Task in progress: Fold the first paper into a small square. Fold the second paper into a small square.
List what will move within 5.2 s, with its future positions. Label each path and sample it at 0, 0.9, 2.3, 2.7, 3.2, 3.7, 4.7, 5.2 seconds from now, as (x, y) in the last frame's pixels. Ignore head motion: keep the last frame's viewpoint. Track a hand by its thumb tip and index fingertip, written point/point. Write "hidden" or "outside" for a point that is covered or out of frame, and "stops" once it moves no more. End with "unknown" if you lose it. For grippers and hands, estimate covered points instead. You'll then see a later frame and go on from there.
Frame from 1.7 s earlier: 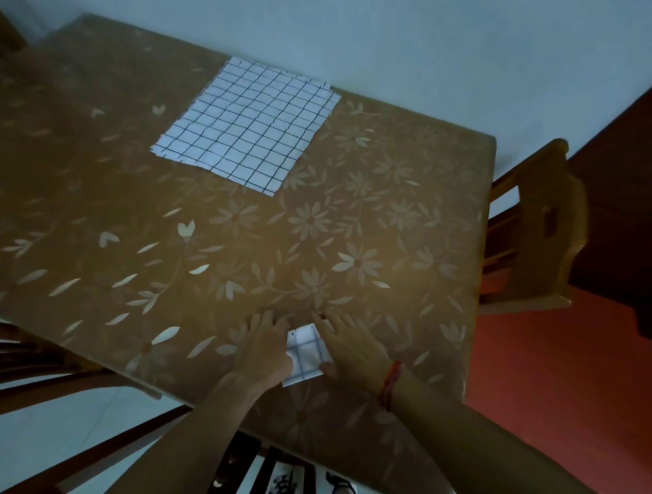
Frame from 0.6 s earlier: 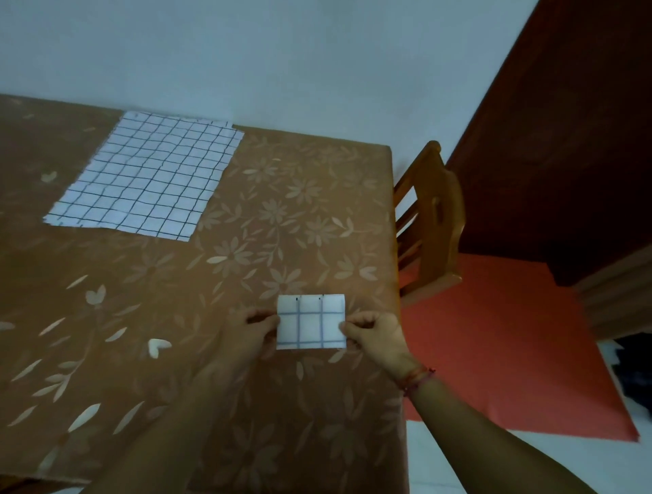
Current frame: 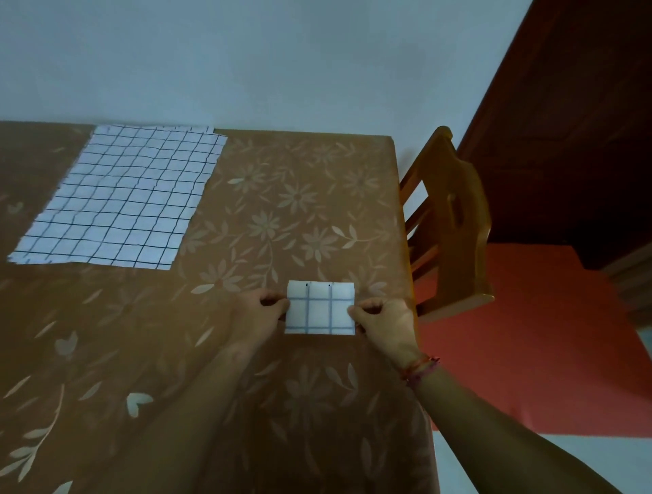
left hand: (285, 299)/(286, 296) (298, 293)/(300, 281) (279, 289)/(292, 287) (287, 297)/(301, 295) (283, 294)/(298, 292) (282, 295)/(298, 292) (181, 336)/(166, 306) outside
right hand: (351, 307)/(351, 316) (341, 294)/(343, 281) (366, 281)/(352, 301) (362, 273)/(349, 296) (358, 278)/(345, 291) (359, 279)/(346, 297) (295, 312)/(307, 267) (50, 479)/(41, 358)

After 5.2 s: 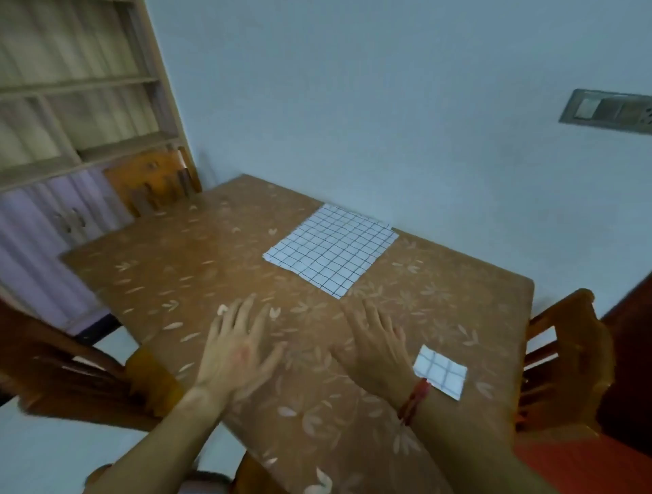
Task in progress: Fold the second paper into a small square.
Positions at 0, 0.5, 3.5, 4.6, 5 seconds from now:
white grid paper sheet: (332, 249) (332, 249) (332, 249) (327, 250) (318, 250)
left hand: (281, 340)/(264, 308) (130, 389)/(101, 353) (258, 249)/(266, 247) (286, 268)/(285, 267) (276, 258)/(272, 259)
right hand: (331, 345)/(344, 299) (193, 374)/(202, 323) (278, 270)/(301, 264) (308, 278)/(319, 285) (306, 289)/(317, 282)

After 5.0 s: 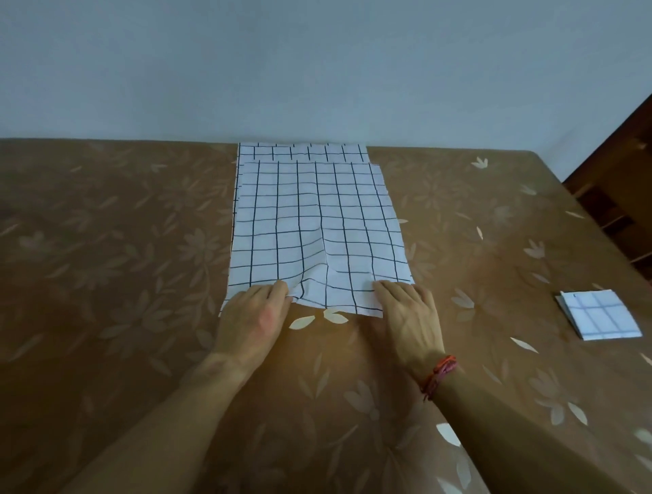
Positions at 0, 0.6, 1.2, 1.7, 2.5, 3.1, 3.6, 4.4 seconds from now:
white grid paper sheet: (320, 234) (317, 290) outside outside outside outside outside outside
left hand: (285, 298)/(280, 304) (206, 373)/(209, 376) outside outside outside/(126, 491) outside outside outside
right hand: (368, 314)/(377, 293) (434, 387)/(428, 385) outside outside (459, 493)/outside outside outside outside

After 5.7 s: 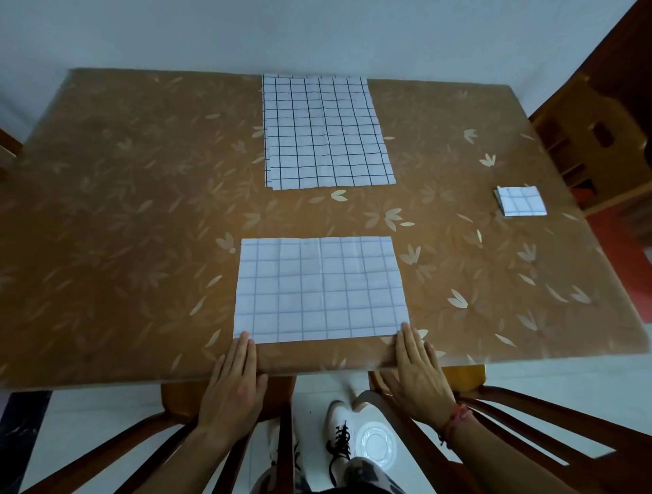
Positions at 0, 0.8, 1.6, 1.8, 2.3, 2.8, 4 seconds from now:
white grid paper sheet: (321, 288) (320, 288) (322, 287) (323, 286) (340, 274) (323, 284) (314, 304)
left hand: (264, 367)/(249, 345) (318, 333)/(319, 302) (314, 342)/(317, 309) (313, 338)/(314, 304) (347, 353)/(338, 309) (311, 367)/(324, 329) (263, 339)/(267, 332)
right hand: (383, 360)/(403, 340) (394, 306)/(398, 302) (386, 264)/(389, 273) (391, 274)/(392, 275) (404, 295)/(410, 296) (391, 334)/(384, 297) (369, 329)/(373, 331)

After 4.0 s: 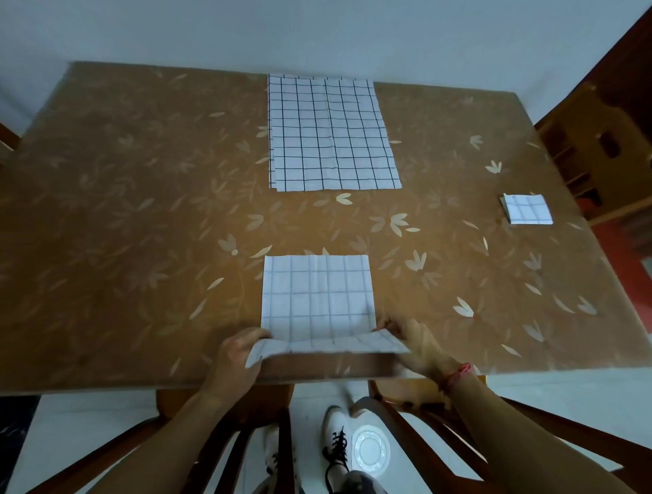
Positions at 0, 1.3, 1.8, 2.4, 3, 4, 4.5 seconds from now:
white grid paper sheet: (319, 311) (319, 294) (319, 295) (317, 296) (317, 295) (319, 294) (334, 293)
left hand: (266, 345)/(270, 338) (306, 357)/(309, 332) (294, 365)/(286, 335) (289, 370)/(278, 334) (287, 364)/(278, 333) (284, 365)/(278, 333) (295, 350)/(289, 321)
right hand: (375, 338)/(380, 340) (317, 358)/(318, 317) (299, 378)/(311, 335) (342, 379)/(368, 333) (362, 302)/(369, 301) (352, 278)/(359, 280) (370, 292)/(376, 296)

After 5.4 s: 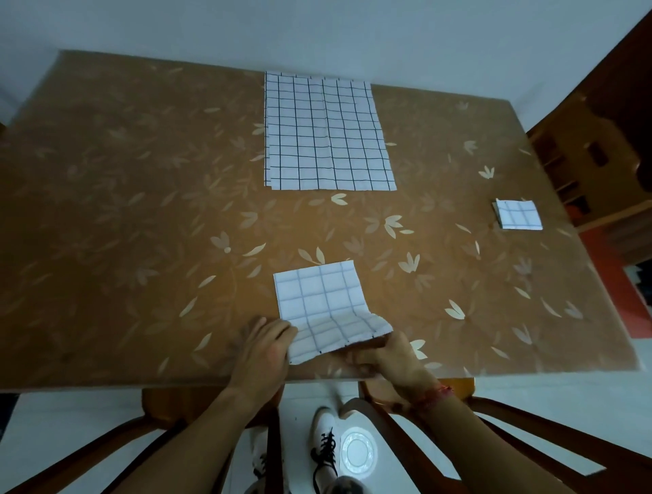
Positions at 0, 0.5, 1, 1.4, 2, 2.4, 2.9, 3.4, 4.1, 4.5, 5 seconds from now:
white grid paper sheet: (326, 311) (316, 334) (316, 310) (314, 307) (316, 307) (317, 307) (314, 308) (316, 308) (316, 307) (326, 288) (324, 323)
left hand: (276, 361)/(294, 337) (269, 354)/(276, 342) (275, 328)/(269, 314) (272, 324)/(265, 311) (277, 312)/(274, 289) (280, 314)/(274, 290) (279, 316)/(273, 290) (280, 319)/(275, 290) (280, 318)/(276, 291) (290, 335)/(295, 304) (292, 344)/(299, 340)

